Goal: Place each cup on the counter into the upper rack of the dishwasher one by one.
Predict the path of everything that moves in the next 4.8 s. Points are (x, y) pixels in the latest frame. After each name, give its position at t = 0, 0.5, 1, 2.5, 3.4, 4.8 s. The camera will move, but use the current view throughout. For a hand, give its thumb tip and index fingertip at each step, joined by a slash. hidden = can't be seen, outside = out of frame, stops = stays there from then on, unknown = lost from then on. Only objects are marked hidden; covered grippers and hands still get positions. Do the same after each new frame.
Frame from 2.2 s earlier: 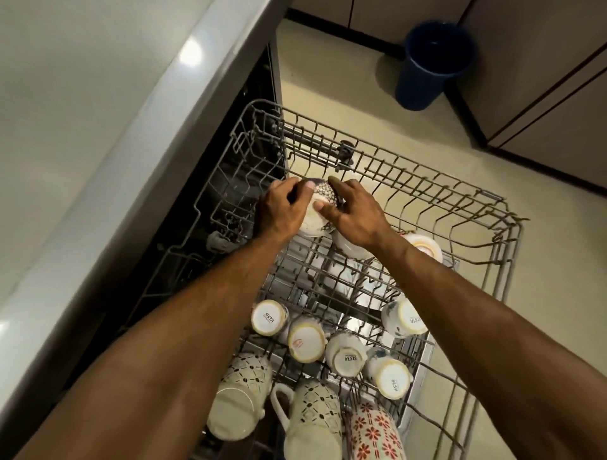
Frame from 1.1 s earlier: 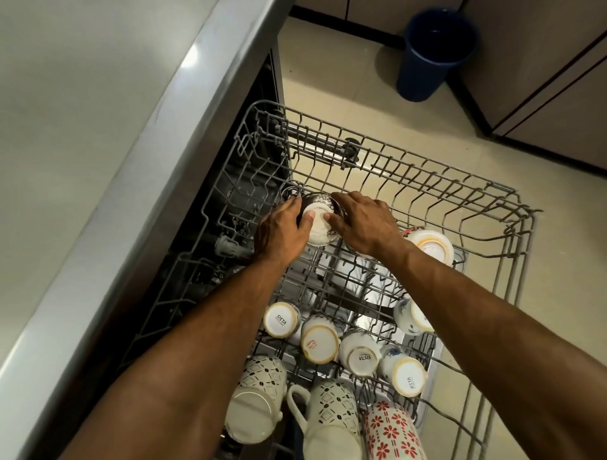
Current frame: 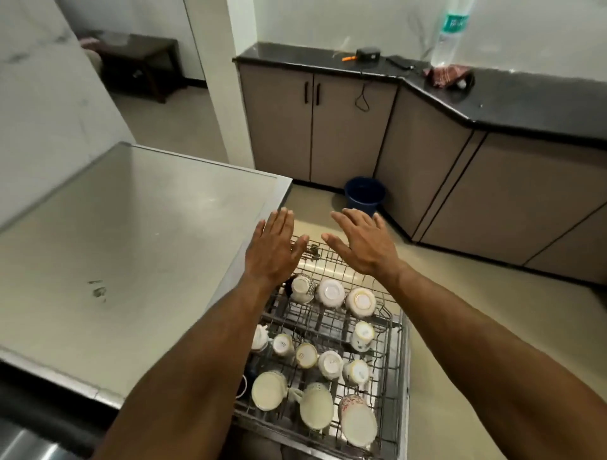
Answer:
left hand: (304, 235)/(290, 210) (216, 295)/(177, 259) outside unknown
right hand: (326, 232)/(334, 210) (252, 278)/(251, 238) outside/(29, 389) unknown

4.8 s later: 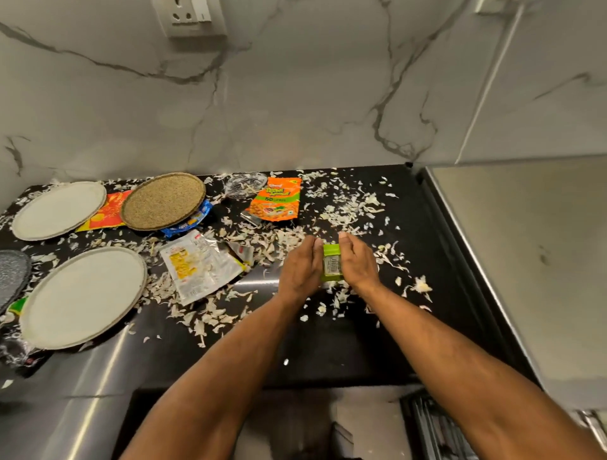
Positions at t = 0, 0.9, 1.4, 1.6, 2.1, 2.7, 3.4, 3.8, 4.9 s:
small green square cup: (331, 262) (547, 404) outside outside outside outside outside outside outside
left hand: (319, 238)/(318, 252) (549, 363)/(530, 374) outside outside outside outside outside outside outside
right hand: (342, 231)/(337, 250) (593, 380)/(557, 386) outside outside outside outside outside outside outside

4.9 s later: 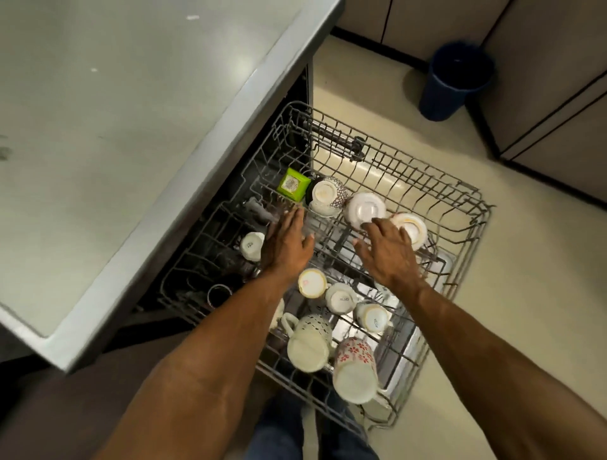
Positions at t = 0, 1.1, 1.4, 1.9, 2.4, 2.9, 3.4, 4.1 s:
grey wire upper dishwasher rack: (324, 254) (324, 254) (324, 254) (324, 254) (324, 254) (324, 254) (324, 254) (318, 242)
left hand: (311, 231)/(297, 202) (472, 449)/(448, 386) outside/(534, 402) (587, 351)/(546, 309) (543, 326)/(494, 307) (447, 340)/(446, 335) (404, 335)/(403, 323) (394, 326)/(386, 317)
right hand: (357, 240)/(365, 226) (581, 453)/(566, 391) outside outside (589, 261)/(560, 241) (476, 263)/(474, 268) (434, 267)/(426, 271) (430, 266)/(419, 265)

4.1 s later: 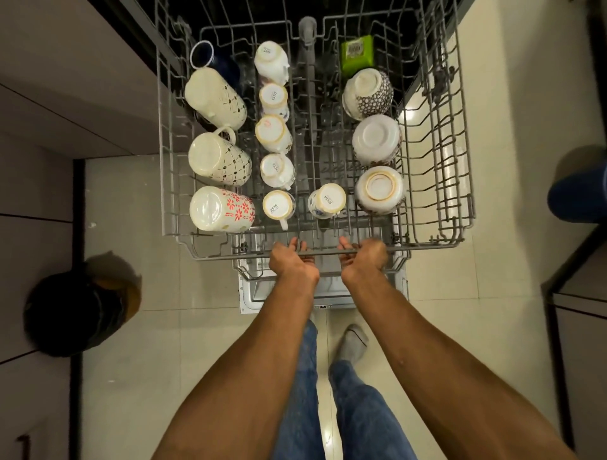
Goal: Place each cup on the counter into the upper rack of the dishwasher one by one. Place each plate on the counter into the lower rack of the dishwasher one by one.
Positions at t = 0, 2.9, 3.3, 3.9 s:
grey wire upper dishwasher rack: (313, 128) hidden outside outside

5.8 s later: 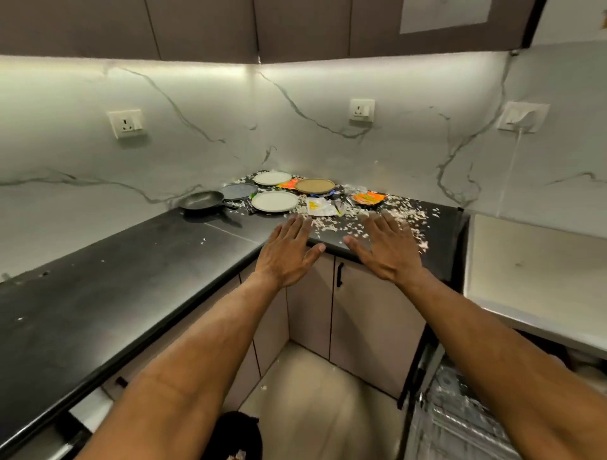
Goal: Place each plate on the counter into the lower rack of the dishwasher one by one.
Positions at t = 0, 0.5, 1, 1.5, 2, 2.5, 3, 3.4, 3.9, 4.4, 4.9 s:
large white speckled plate: (274, 201) (274, 201) (274, 201) (274, 201) (274, 201) (277, 207) (281, 200) (288, 205) (307, 209) (336, 230) (375, 260)
left hand: (323, 242)/(307, 212) (298, 208)/(286, 189) (278, 191)/(267, 179) (271, 186)/(262, 179) (265, 194)/(253, 191) (257, 198)/(254, 202) (258, 189)/(257, 193) (265, 191)/(265, 199) (284, 193)/(283, 202) (315, 208)/(313, 217) (350, 231)/(347, 242)
right hand: (347, 236)/(361, 214) (317, 201)/(327, 188) (299, 186)/(306, 177) (289, 178)/(295, 173) (287, 190)/(293, 190) (288, 194)/(294, 196) (296, 185)/(295, 190) (301, 187)/(305, 195) (324, 191)/(327, 199) (360, 213)/(362, 221) (405, 242)/(407, 252)

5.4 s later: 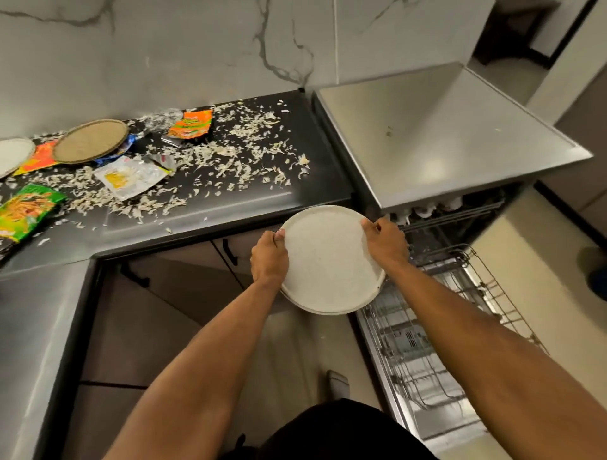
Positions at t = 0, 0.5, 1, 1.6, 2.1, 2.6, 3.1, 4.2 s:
large white speckled plate: (331, 259) (391, 324) (530, 414) outside outside outside outside (599, 228)
left hand: (279, 229)/(279, 247) (344, 277)/(341, 292) (497, 352)/(480, 364) outside outside outside outside (586, 232)/(581, 244)
right hand: (365, 218)/(372, 234) (445, 289)/(448, 310) outside outside outside outside outside (589, 188)/(595, 196)

